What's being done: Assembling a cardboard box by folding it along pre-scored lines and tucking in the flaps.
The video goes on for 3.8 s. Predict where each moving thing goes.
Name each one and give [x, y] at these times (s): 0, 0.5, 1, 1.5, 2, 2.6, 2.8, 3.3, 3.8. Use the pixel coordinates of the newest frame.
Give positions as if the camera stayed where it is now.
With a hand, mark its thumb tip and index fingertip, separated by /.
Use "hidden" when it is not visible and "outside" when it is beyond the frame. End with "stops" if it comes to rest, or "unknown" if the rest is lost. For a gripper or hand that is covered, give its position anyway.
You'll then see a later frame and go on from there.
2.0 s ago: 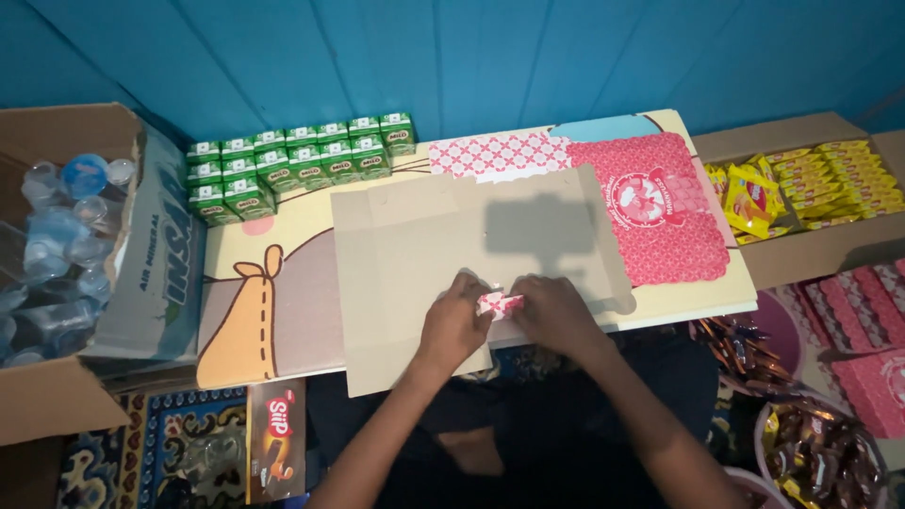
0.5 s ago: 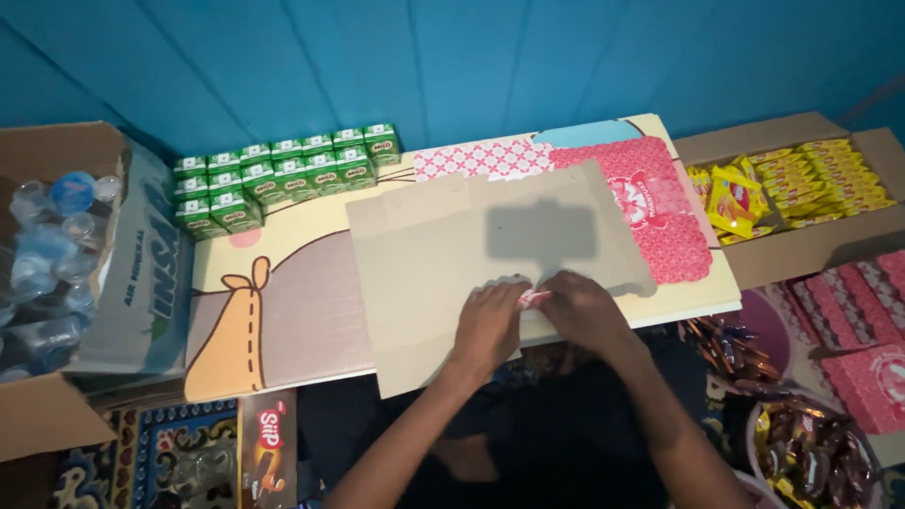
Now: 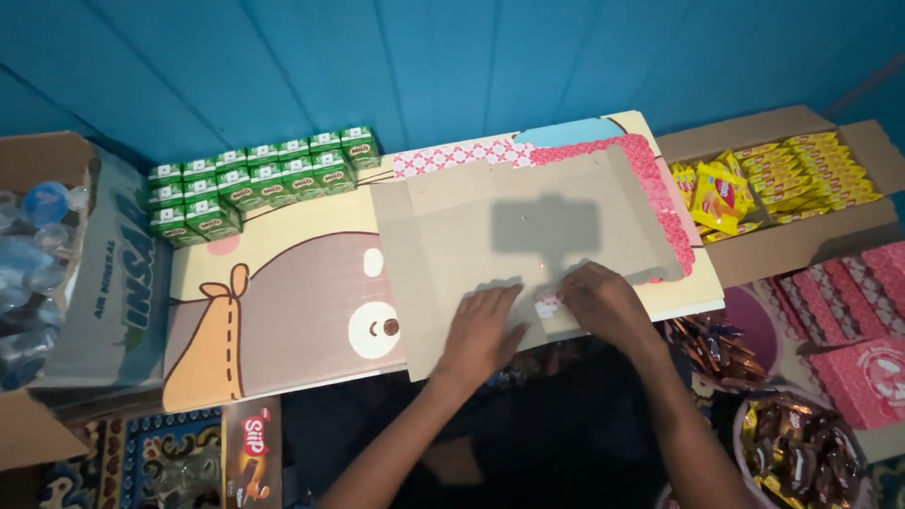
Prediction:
left hand: [522, 325]/[522, 284] [487, 366]/[480, 326] [474, 359]/[466, 328] [471, 323]/[464, 305] [463, 313]/[453, 284] [459, 316]/[452, 307] [457, 313]/[444, 311] [458, 321]/[456, 315] [462, 315]/[450, 288]
right hand: [562, 290]/[562, 290] [542, 321]/[534, 296] [560, 332]/[543, 315] [532, 312]/[533, 297] [530, 296]/[537, 291] [532, 305]/[534, 294] [525, 297]/[537, 286] [536, 311]/[532, 297] [523, 298]/[526, 284]

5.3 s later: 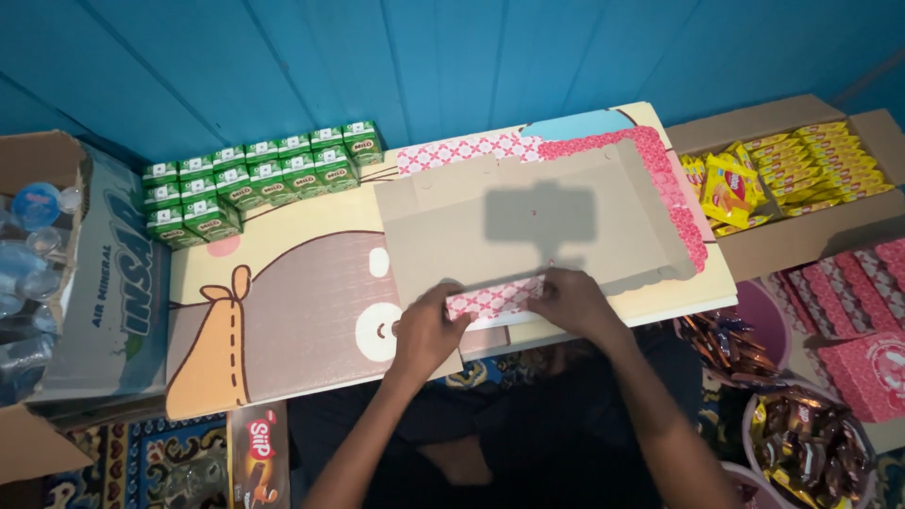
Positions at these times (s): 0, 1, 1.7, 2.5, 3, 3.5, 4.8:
left hand: [470, 319]/[460, 291] [464, 316]/[456, 289] [465, 320]/[457, 296] [469, 357]/[467, 320] [433, 397]/[421, 345] [435, 394]/[431, 345] [419, 379]/[430, 356]
right hand: [531, 308]/[540, 290] [526, 307]/[542, 298] [533, 306]/[537, 290] [540, 343]/[535, 316] [486, 362]/[483, 349] [472, 350]/[452, 321] [463, 348]/[443, 319]

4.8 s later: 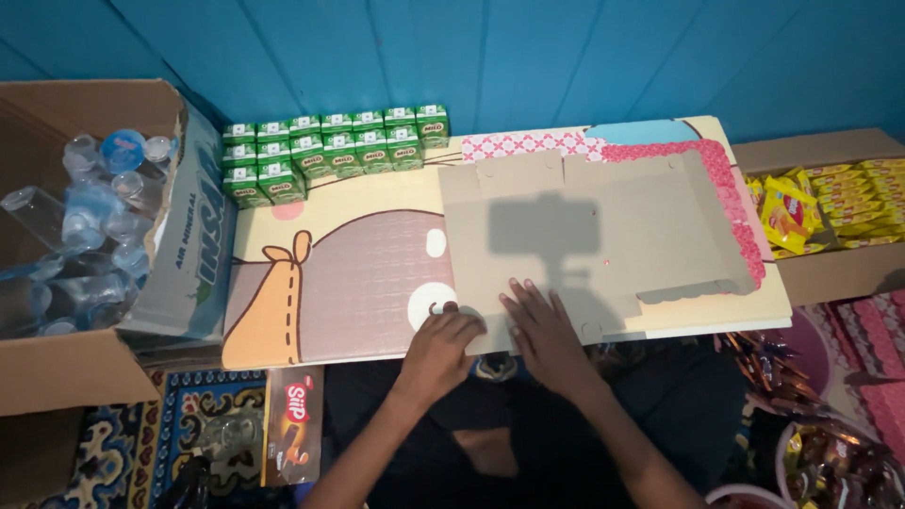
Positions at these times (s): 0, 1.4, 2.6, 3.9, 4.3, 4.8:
left hand: [470, 351]/[484, 330] [476, 314]/[470, 287] [476, 318]/[466, 289] [467, 337]/[473, 315] [469, 353]/[485, 324] [484, 368]/[477, 346]

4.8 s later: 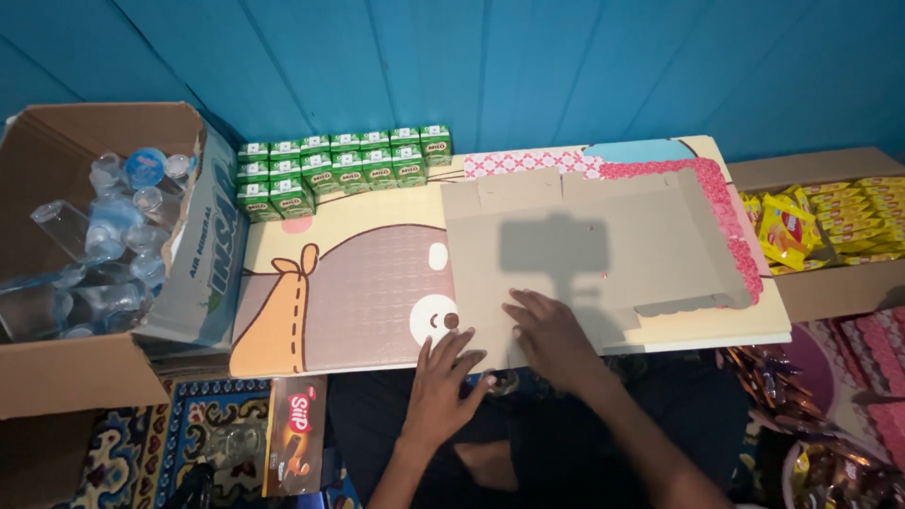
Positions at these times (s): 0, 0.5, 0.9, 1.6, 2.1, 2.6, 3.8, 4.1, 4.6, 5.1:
flat cardboard box blank with pink patterned outside: [590, 260] [596, 257] [593, 258] [600, 252] [595, 259] [600, 264] [590, 272] [597, 254] [598, 248] [602, 243]
left hand: [490, 379]/[484, 358] [493, 335]/[463, 293] [522, 368]/[492, 303] [496, 330]/[500, 295] [482, 366]/[500, 336] [500, 344]/[488, 309] [458, 247]/[430, 228] [453, 262]/[436, 235] [482, 257]/[455, 229] [494, 249]/[466, 220]
right hand: [522, 337]/[509, 308] [507, 270]/[506, 237] [515, 277]/[519, 248] [550, 327]/[548, 316] [554, 371]/[548, 320] [595, 359]/[621, 317] [627, 295]/[655, 275] [505, 257]/[498, 217] [504, 246]/[495, 210] [504, 245]/[496, 210]

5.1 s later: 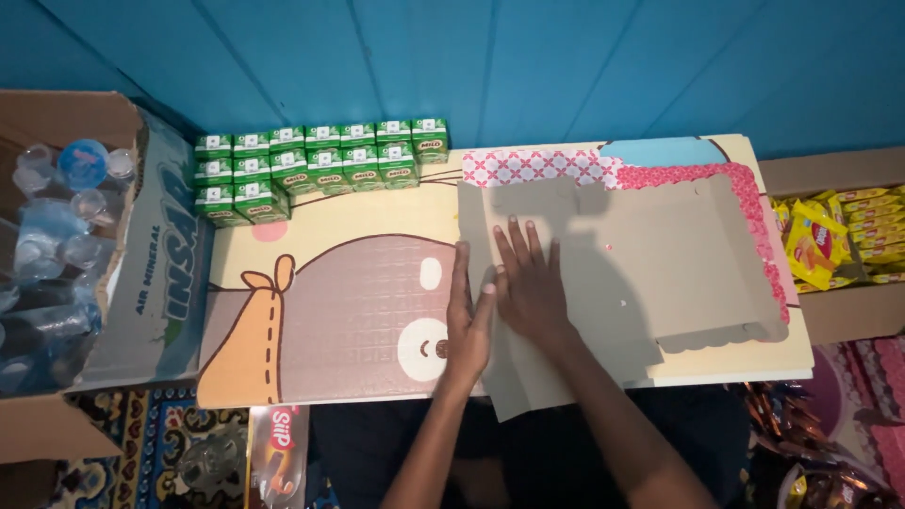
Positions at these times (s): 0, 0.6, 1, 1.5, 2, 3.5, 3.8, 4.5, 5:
left hand: [492, 286]/[460, 247] [481, 315]/[460, 272] [495, 319]/[464, 275] [516, 321]/[487, 273] [482, 261]/[461, 222] [497, 318]/[458, 272] [515, 322]/[482, 273] [510, 373]/[468, 309] [517, 390]/[495, 302]
right hand: [503, 272]/[495, 231] [502, 272]/[492, 230] [498, 262]/[487, 218] [498, 251]/[488, 216] [496, 252]/[486, 215] [508, 260]/[499, 228] [504, 282]/[495, 245] [511, 280]/[500, 242] [514, 324]/[507, 285]

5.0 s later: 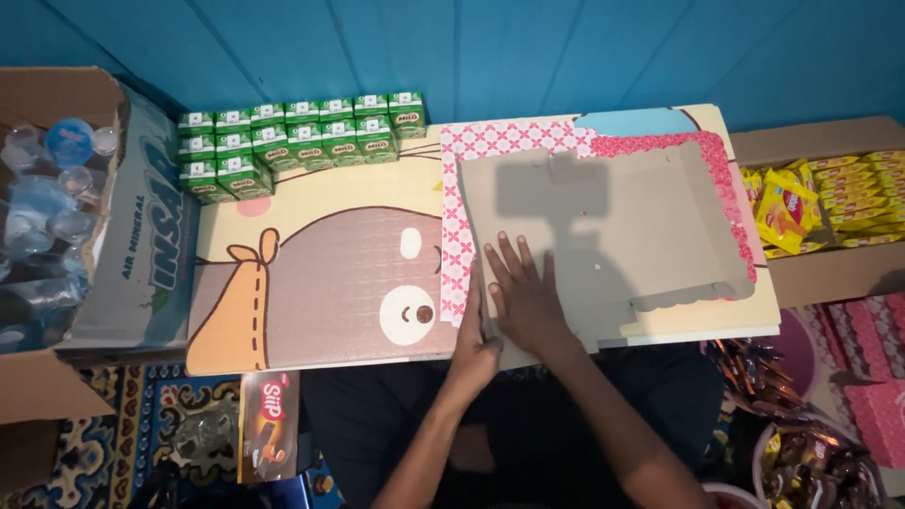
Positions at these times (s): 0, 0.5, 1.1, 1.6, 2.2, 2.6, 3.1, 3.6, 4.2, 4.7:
flat cardboard box blank with pink patterned outside: [597, 246] [595, 248] [600, 246] [583, 245] [578, 229] [574, 233] [576, 224] [571, 226] stops
left hand: [497, 347]/[473, 264] [504, 308]/[465, 262] [490, 285]/[491, 255] [420, 234]/[460, 201] [455, 272]/[466, 268] [419, 311]/[470, 275] [464, 270]/[465, 269] [466, 274]/[466, 271] [454, 283]/[466, 278] [453, 275]/[467, 278]
right hand: [494, 286]/[486, 249] [496, 288]/[488, 246] [505, 292]/[492, 255] [460, 333]/[476, 285] [544, 356]/[535, 335] [551, 361]/[550, 338] [562, 335]/[561, 326] [557, 336]/[561, 325] [557, 347]/[554, 331] [550, 355]/[540, 335]

